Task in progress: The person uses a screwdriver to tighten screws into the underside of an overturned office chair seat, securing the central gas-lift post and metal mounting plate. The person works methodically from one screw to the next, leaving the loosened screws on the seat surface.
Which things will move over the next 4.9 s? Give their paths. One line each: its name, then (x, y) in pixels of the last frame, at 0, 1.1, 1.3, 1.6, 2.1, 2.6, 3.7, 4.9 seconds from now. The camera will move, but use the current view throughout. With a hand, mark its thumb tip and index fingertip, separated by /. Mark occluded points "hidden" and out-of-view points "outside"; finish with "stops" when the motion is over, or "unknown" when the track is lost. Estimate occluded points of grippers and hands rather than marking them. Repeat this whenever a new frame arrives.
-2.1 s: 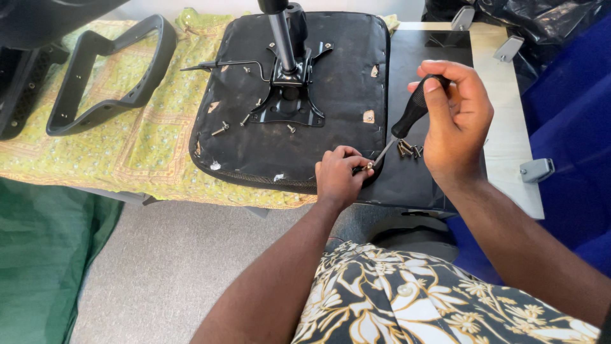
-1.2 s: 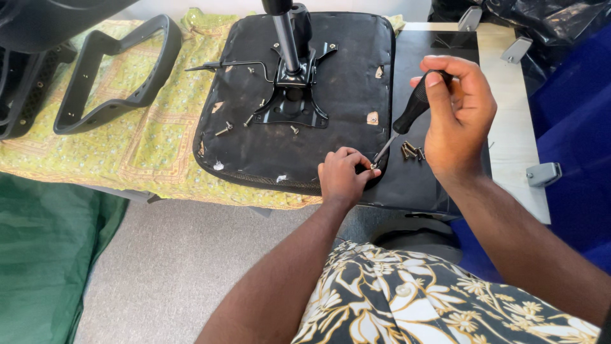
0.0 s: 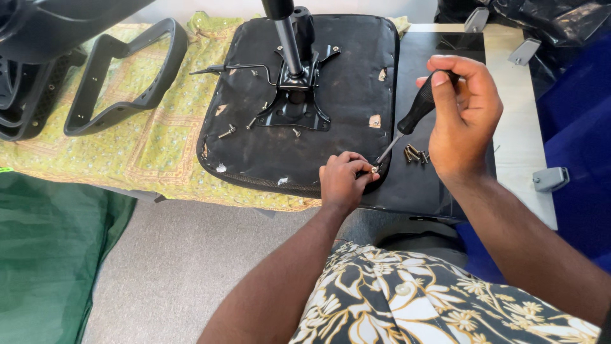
black-handled screwdriver: (413, 117) (419, 116) (415, 112) (404, 119) (427, 93) (431, 53) (384, 75) (376, 93)
black star-shaped chair base: (52, 24) (52, 24) (52, 24) (52, 24) (52, 24) outside outside outside
silver screw: (374, 170) (368, 165) (354, 155) (350, 150) (337, 138) (324, 127) stops
left hand: (377, 176)/(372, 173) (372, 168)/(363, 168) (362, 161)/(352, 149) (359, 154)/(347, 148) (356, 137)/(350, 128) (357, 130)/(348, 128) (363, 141)/(367, 126) (362, 143)/(368, 128)
right hand: (440, 74)/(437, 69) (443, 73)/(443, 68) (440, 74)/(443, 63) (411, 95)/(421, 72) (397, 98)/(421, 72) outside (395, 50)/(407, 28) (383, 79)/(391, 63)

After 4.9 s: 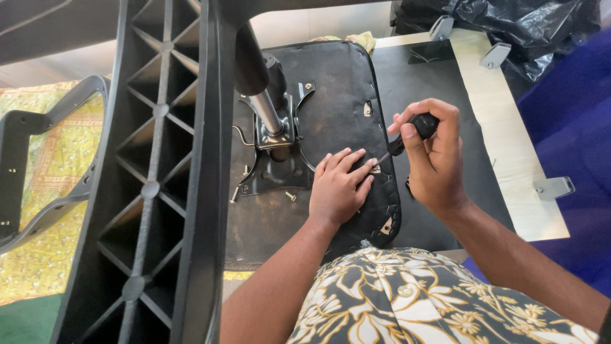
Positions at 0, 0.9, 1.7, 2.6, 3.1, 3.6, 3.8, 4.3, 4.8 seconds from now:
silver screw: (375, 167) (375, 168) (376, 168) (382, 171) (385, 174) (378, 173) stops
right hand: (405, 127)/(414, 110) (406, 126)/(417, 110) (401, 111)/(404, 91) (410, 129)/(408, 103) (420, 123)/(413, 103) (410, 110)/(402, 87) (386, 117)/(390, 100) (394, 123)/(398, 103) (394, 123)/(402, 102)

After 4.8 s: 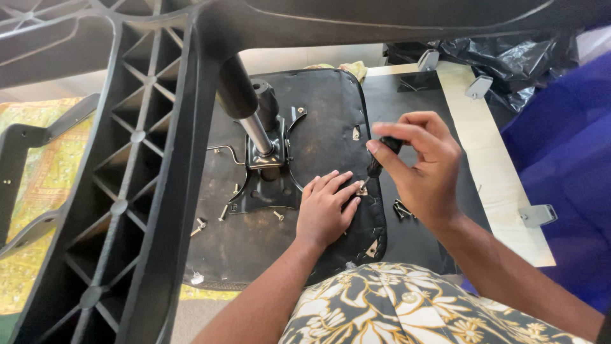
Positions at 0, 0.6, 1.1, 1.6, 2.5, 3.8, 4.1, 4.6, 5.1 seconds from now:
black-handled screwdriver: (376, 164) (380, 153) (377, 156) (373, 160) (369, 159) (363, 155) stops
right hand: (371, 143)/(378, 124) (393, 142)/(383, 123) (383, 134)/(377, 116) (365, 137)/(370, 122) (360, 140)/(361, 123) (365, 134)/(358, 121) (358, 133)/(367, 103) (366, 130)/(361, 111) (369, 133)/(357, 118)

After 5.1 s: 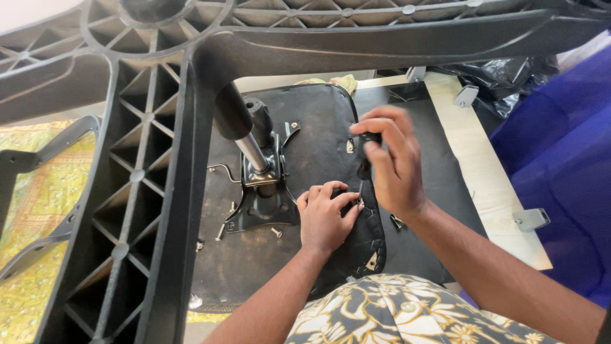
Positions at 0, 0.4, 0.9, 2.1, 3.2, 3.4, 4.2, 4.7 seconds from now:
right hand: (368, 144)/(355, 130) (362, 142)/(350, 131) (349, 136)/(350, 127) (354, 133)/(372, 109) (357, 130)/(369, 112) (366, 124)/(358, 125) (345, 137)/(361, 124) (361, 128)/(351, 136)

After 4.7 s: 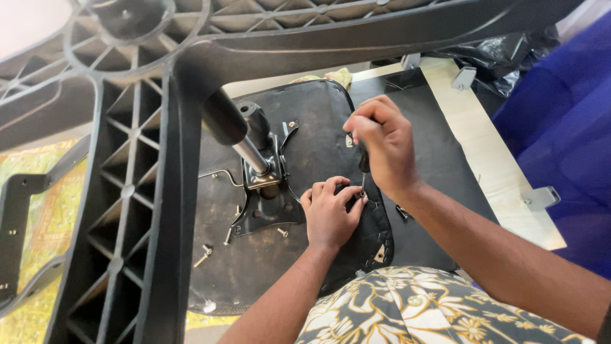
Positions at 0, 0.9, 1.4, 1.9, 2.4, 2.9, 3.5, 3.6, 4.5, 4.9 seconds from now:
black-handled screwdriver: (365, 158) (377, 151) (368, 155) (373, 155) (368, 156) (365, 153) (370, 154) (371, 154) (369, 153) (367, 150)
right hand: (357, 121)/(349, 130) (386, 104)/(372, 104) (349, 131)/(366, 117) (366, 118)/(362, 112) (365, 122)/(361, 109) (362, 126)/(357, 109) (372, 119)/(358, 116) (363, 123)/(359, 112) (369, 125)/(363, 109) (365, 120)/(365, 102)

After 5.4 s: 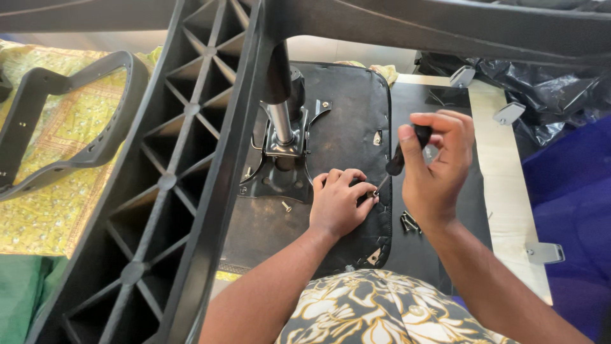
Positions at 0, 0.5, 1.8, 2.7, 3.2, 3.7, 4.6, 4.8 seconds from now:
right hand: (405, 129)/(415, 125) (399, 126)/(407, 114) (416, 125)/(413, 109) (408, 126)/(403, 116) (395, 131)/(396, 112) (406, 131)/(402, 108) (412, 128)/(394, 123) (397, 130)/(399, 111)

